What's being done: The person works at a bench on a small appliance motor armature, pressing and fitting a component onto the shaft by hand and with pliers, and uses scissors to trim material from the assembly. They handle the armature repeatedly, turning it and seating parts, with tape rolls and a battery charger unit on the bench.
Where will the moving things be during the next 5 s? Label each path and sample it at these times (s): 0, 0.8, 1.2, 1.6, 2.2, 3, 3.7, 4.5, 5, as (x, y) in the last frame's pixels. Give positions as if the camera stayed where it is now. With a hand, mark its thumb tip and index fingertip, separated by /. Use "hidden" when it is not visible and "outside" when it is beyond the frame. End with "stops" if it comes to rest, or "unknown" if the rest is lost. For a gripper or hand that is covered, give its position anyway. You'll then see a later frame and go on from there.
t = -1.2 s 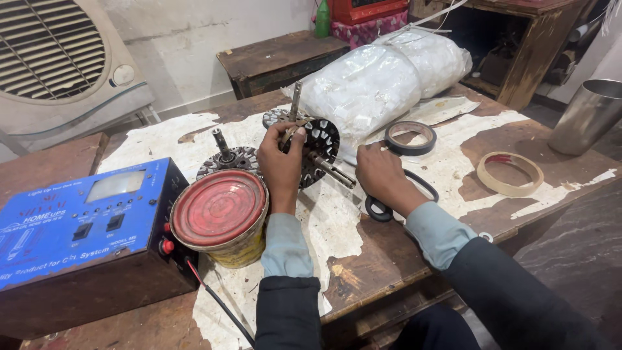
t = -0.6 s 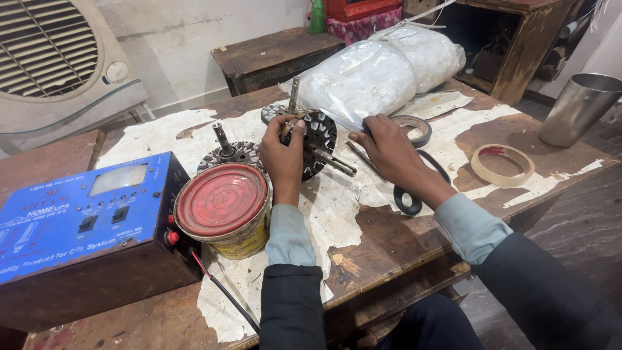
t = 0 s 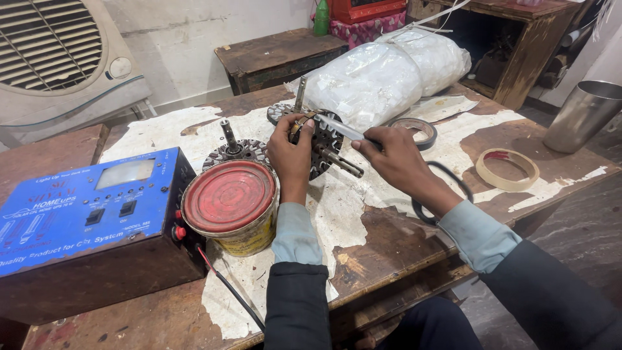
black-handled scissors: (398, 161) (410, 153) (417, 154) (405, 166) (407, 156) (407, 151) (410, 161) (397, 171) (417, 165)
left hand: (310, 121)/(301, 117) (320, 126)/(306, 120) (325, 126)/(312, 122) (315, 124)/(306, 116) (314, 122)/(305, 115) (318, 124)/(306, 118) (310, 125)/(300, 118) (301, 114)/(303, 113) (302, 112)/(303, 107)
right hand: (354, 142)/(364, 147) (363, 140)/(364, 132) (354, 141)/(362, 136) (355, 147)/(357, 144) (353, 140)/(356, 135) (349, 129)/(357, 150) (353, 135)/(359, 155) (373, 144)/(377, 145) (325, 138)/(330, 104)

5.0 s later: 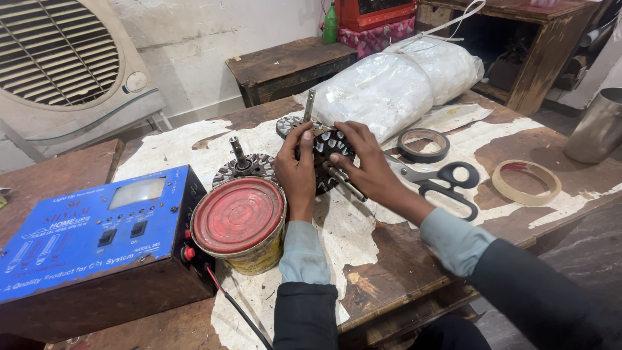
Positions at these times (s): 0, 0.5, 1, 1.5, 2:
right hand: (332, 156)/(337, 122) (336, 128)/(334, 126) (336, 119)/(330, 124) (339, 120)/(332, 125) (334, 126)/(333, 122)

